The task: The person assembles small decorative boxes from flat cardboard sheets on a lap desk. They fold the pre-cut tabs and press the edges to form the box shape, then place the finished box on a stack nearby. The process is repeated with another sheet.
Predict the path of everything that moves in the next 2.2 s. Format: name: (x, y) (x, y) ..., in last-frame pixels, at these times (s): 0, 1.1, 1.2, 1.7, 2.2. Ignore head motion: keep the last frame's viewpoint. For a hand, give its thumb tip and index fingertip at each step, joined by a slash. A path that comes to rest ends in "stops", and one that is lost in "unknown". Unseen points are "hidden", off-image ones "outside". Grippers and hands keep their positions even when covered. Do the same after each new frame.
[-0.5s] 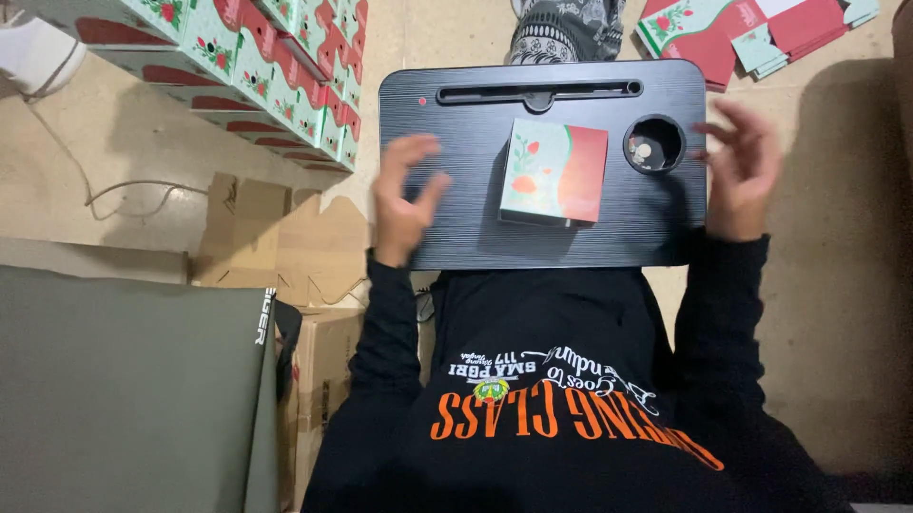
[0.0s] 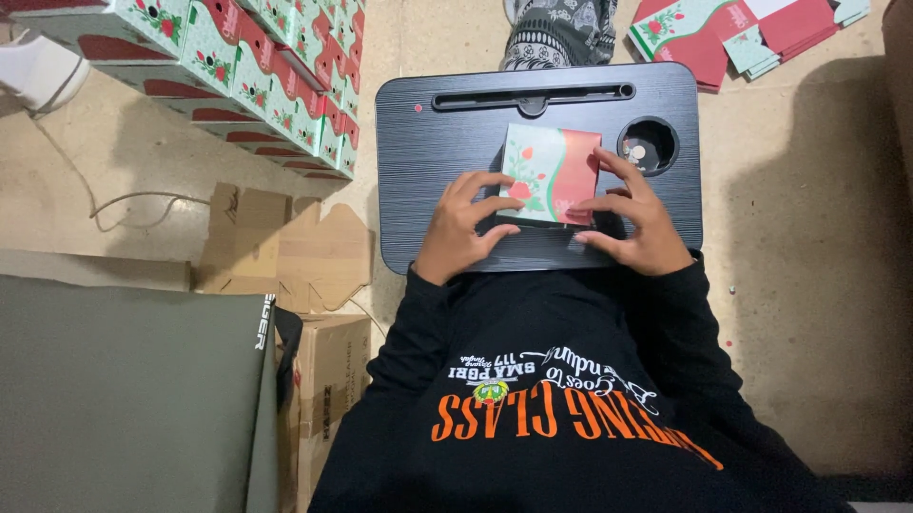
red and mint floral cardboard box: (551, 175) (551, 169) (552, 171) (561, 192) (557, 189)
left hand: (521, 226)/(523, 206) (524, 216)/(497, 157) (527, 219)/(502, 160) (522, 243)/(481, 156) (526, 242)/(479, 152)
right hand: (577, 237)/(576, 205) (567, 225)/(598, 158) (563, 226)/(596, 156) (593, 240)/(625, 157) (601, 239)/(627, 154)

